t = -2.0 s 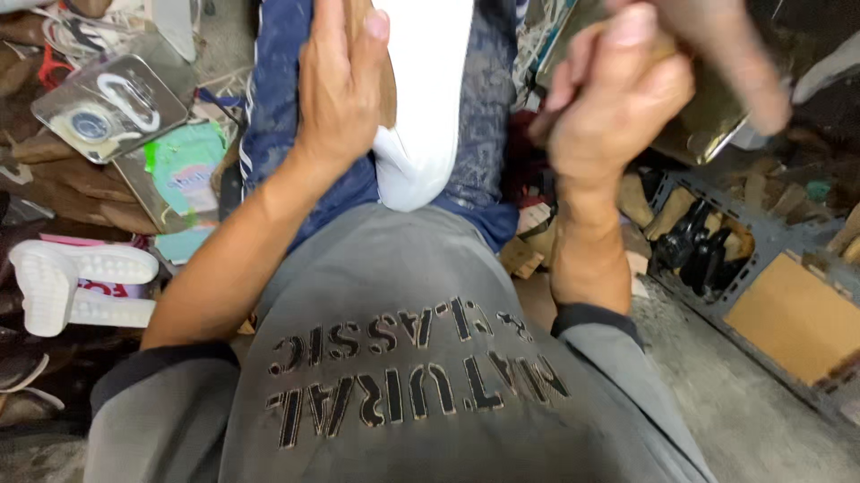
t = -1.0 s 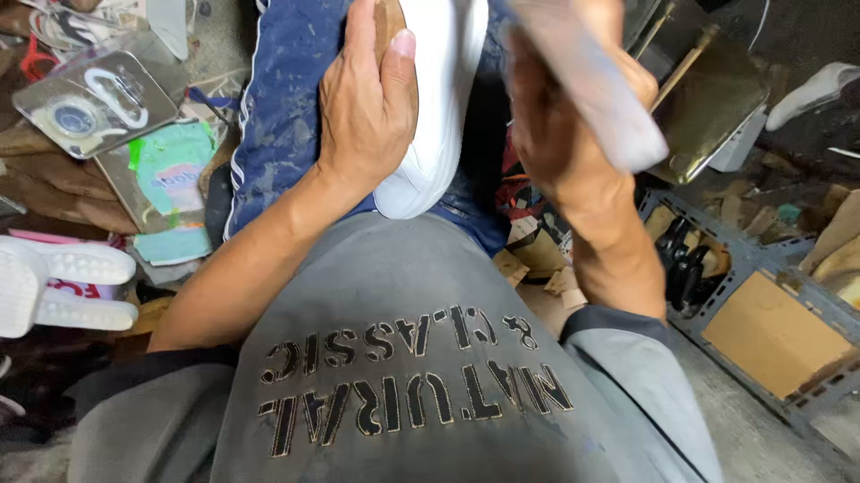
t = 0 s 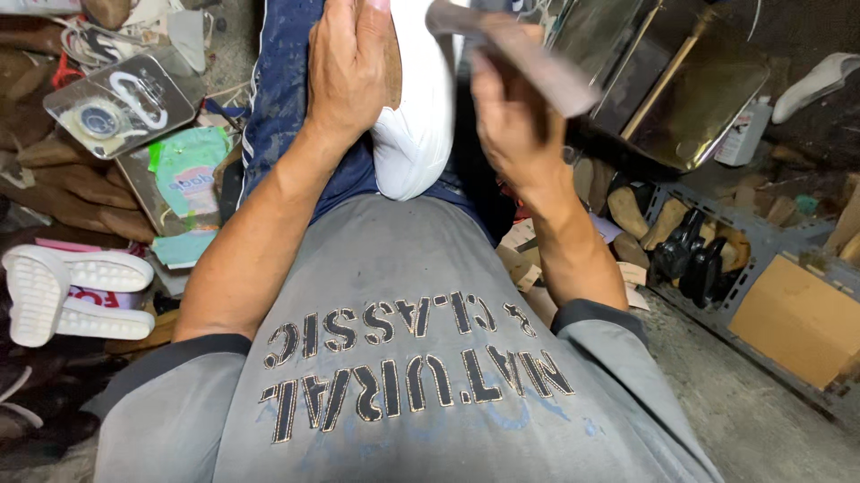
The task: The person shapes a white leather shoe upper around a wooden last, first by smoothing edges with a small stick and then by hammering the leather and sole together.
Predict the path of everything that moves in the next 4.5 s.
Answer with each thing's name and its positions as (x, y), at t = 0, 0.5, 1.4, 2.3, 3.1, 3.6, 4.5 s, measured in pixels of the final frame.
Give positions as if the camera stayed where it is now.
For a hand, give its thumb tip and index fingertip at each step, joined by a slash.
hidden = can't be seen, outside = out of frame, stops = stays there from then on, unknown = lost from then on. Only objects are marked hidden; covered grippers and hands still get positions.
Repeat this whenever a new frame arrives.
white leather shoe on wooden last: (418, 83) (421, 78) (414, 84) (429, 50) (438, 54) (441, 54) (461, 28)
rusty cobbler's hammer: (517, 54) (603, 61) (512, 42) (632, 93) (595, 43) (612, 60) (682, 42)
left hand: (376, 10)/outside (376, 9)/outside (393, 10)/(384, 15) (411, 62)/(437, 25) (422, 70)/(442, 36) (424, 67)/(446, 30) (428, 56)/(444, 13)
right hand: (500, 61)/(507, 39) (523, 42)/(532, 18) (487, 34)/outside (608, 96)/(586, 114) (557, 51)/(562, 35) (584, 61)/(574, 48) (630, 22)/(597, 82)

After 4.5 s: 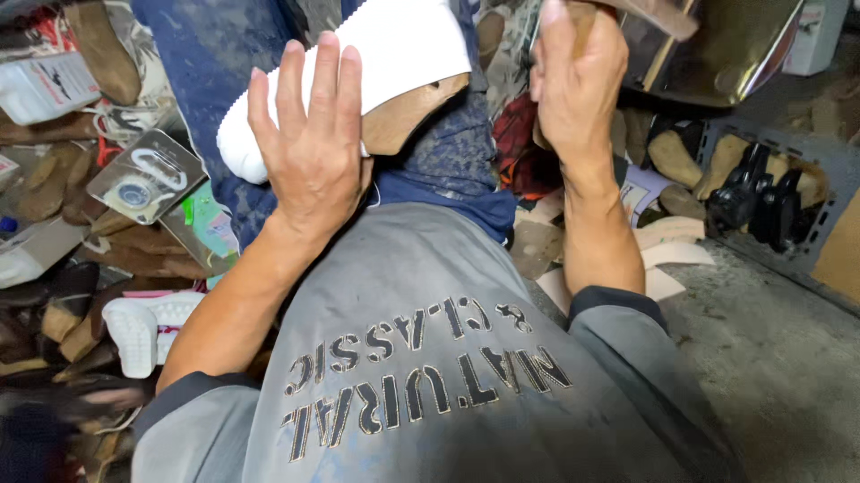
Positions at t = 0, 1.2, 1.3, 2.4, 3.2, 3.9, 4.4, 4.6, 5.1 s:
white leather shoe on wooden last: (360, 78) (289, 47) (275, 55) (293, 85) (314, 84) (301, 78) (300, 93) stops
rusty cobbler's hammer: (625, 13) (695, 100) (488, 6) (560, 72) (521, 44) (417, 160) (418, 160) (417, 159) (423, 154)
left hand: (343, 108)/(349, 60) (348, 85)/(290, 5) (342, 93)/(288, 5) (385, 257)/(355, 165) (372, 129)/(325, 78) (361, 125)/(304, 58) (357, 132)/(305, 67) (357, 129)/(307, 64) (359, 130)/(299, 74)
right hand: (557, 7)/(542, 75) (599, 125)/(574, 90) (451, 50)/(453, 76) (532, 90)/(515, 128) (480, 79)/(470, 74) (408, 181)/(434, 212) (411, 185)/(435, 214) (412, 185)/(436, 213) (418, 179)/(438, 198)

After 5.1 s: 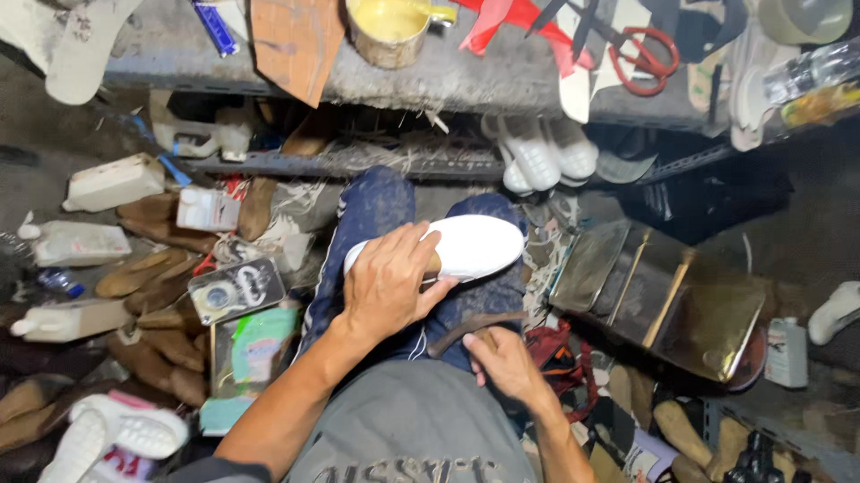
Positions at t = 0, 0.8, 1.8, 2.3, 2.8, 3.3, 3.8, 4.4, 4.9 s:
rusty cobbler's hammer: (474, 327) (477, 326) (562, 294) (511, 238) (521, 286) (516, 317) (548, 295) (506, 320) (543, 295)
left hand: (451, 287)/(435, 244) (451, 287)/(440, 243) (464, 288)/(446, 254) (463, 290)/(448, 259) (458, 274)/(446, 253) (447, 248)/(431, 253) (452, 249)/(434, 256) (450, 249)/(433, 254) (453, 257)/(434, 261)
right hand: (466, 345)/(477, 366) (464, 345)/(476, 376) (531, 304)/(537, 295) (497, 244)/(485, 239) (499, 284)/(506, 288) (499, 318)/(506, 299) (518, 294)/(524, 278) (494, 324)/(498, 302) (515, 292)/(514, 270)

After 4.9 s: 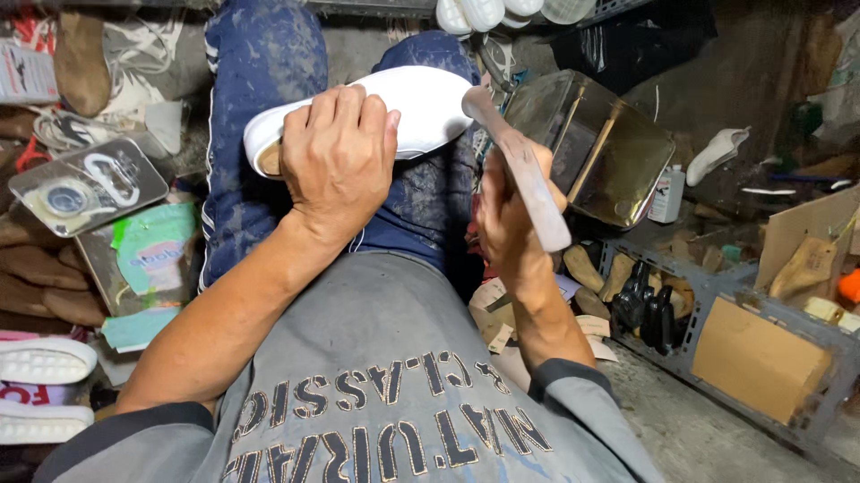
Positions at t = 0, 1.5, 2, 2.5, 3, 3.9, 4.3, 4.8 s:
rusty cobbler's hammer: (517, 161) (484, 125) (471, 177) (513, 188) (474, 173) (484, 144) (484, 125) (463, 174)
right hand: (482, 160)/(482, 131) (464, 136)/(464, 114) (453, 178)/(461, 159) (482, 197)/(494, 174) (456, 170)/(463, 157) (459, 157)/(469, 138) (460, 138)/(469, 117) (442, 182)/(468, 167)

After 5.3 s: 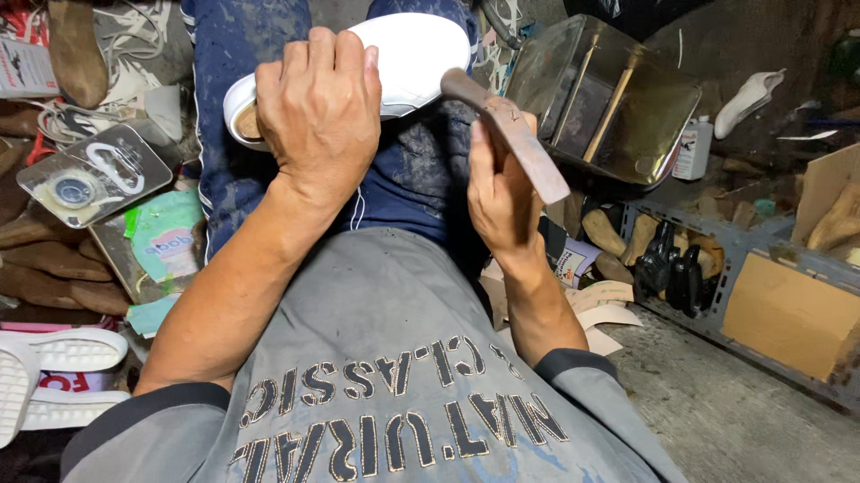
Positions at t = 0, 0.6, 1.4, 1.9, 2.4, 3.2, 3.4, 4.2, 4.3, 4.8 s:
white leather shoe on wooden last: (356, 75) (347, 65) (356, 66) (361, 69) (361, 64) (361, 64) (360, 65) (366, 55) (367, 59) (200, 70)
rusty cobbler's hammer: (508, 130) (484, 96) (525, 44) (498, 15) (484, 112) (525, 107) (474, 124) (493, 150) (460, 182) (429, 203)
left hand: (374, 59)/(350, 71) (386, 63)/(359, 70) (391, 73)/(363, 77) (390, 65)/(364, 78) (371, 35)/(354, 57) (377, 41)/(359, 64) (376, 41)/(357, 63) (381, 85)/(358, 71) (352, 146)/(301, 78) (121, 121)/(135, 49)
right hand: (475, 138)/(481, 114) (466, 106)/(470, 76) (484, 61)/(486, 36) (476, 43)/(474, 71) (460, 128)/(457, 145) (482, 108)/(482, 77) (455, 126)/(462, 121) (464, 160)/(470, 158) (467, 179)/(461, 215) (457, 147)/(425, 169)

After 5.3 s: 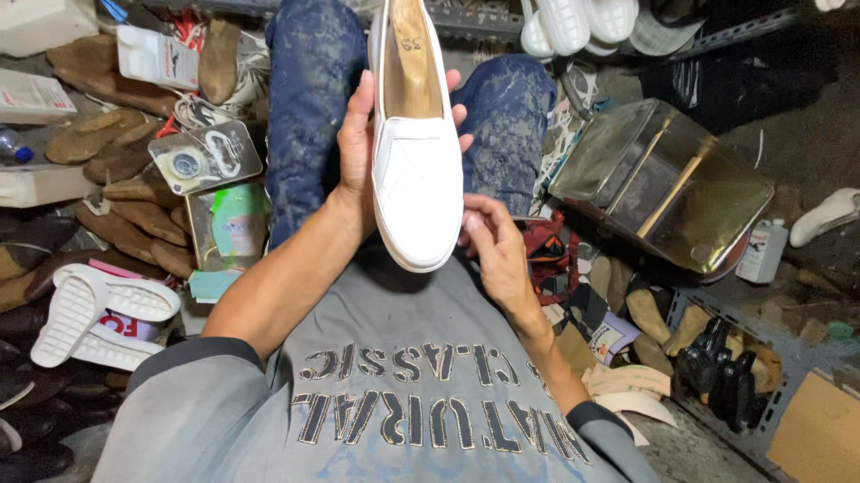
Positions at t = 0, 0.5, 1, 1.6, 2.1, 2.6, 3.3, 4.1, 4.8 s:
white leather shoe on wooden last: (414, 134) (406, 142) (408, 159) (416, 161) (412, 155) (410, 154) (408, 152) (402, 139) (406, 130)
left hand: (367, 85)/(442, 74) (374, 114)/(417, 99) (372, 126)/(434, 118) (376, 123)/(443, 127) (377, 119)/(441, 125) (371, 117)/(443, 127) (371, 110)/(439, 110) (348, 91)/(441, 92) (366, 100)/(430, 109)
right hand: (472, 226)/(465, 208) (410, 233)/(434, 165) (422, 236)/(433, 180) (436, 223)/(440, 183) (448, 207)/(442, 179) (483, 200)/(472, 181) (478, 196)/(468, 181) (476, 196)/(466, 182) (459, 217)/(479, 174)

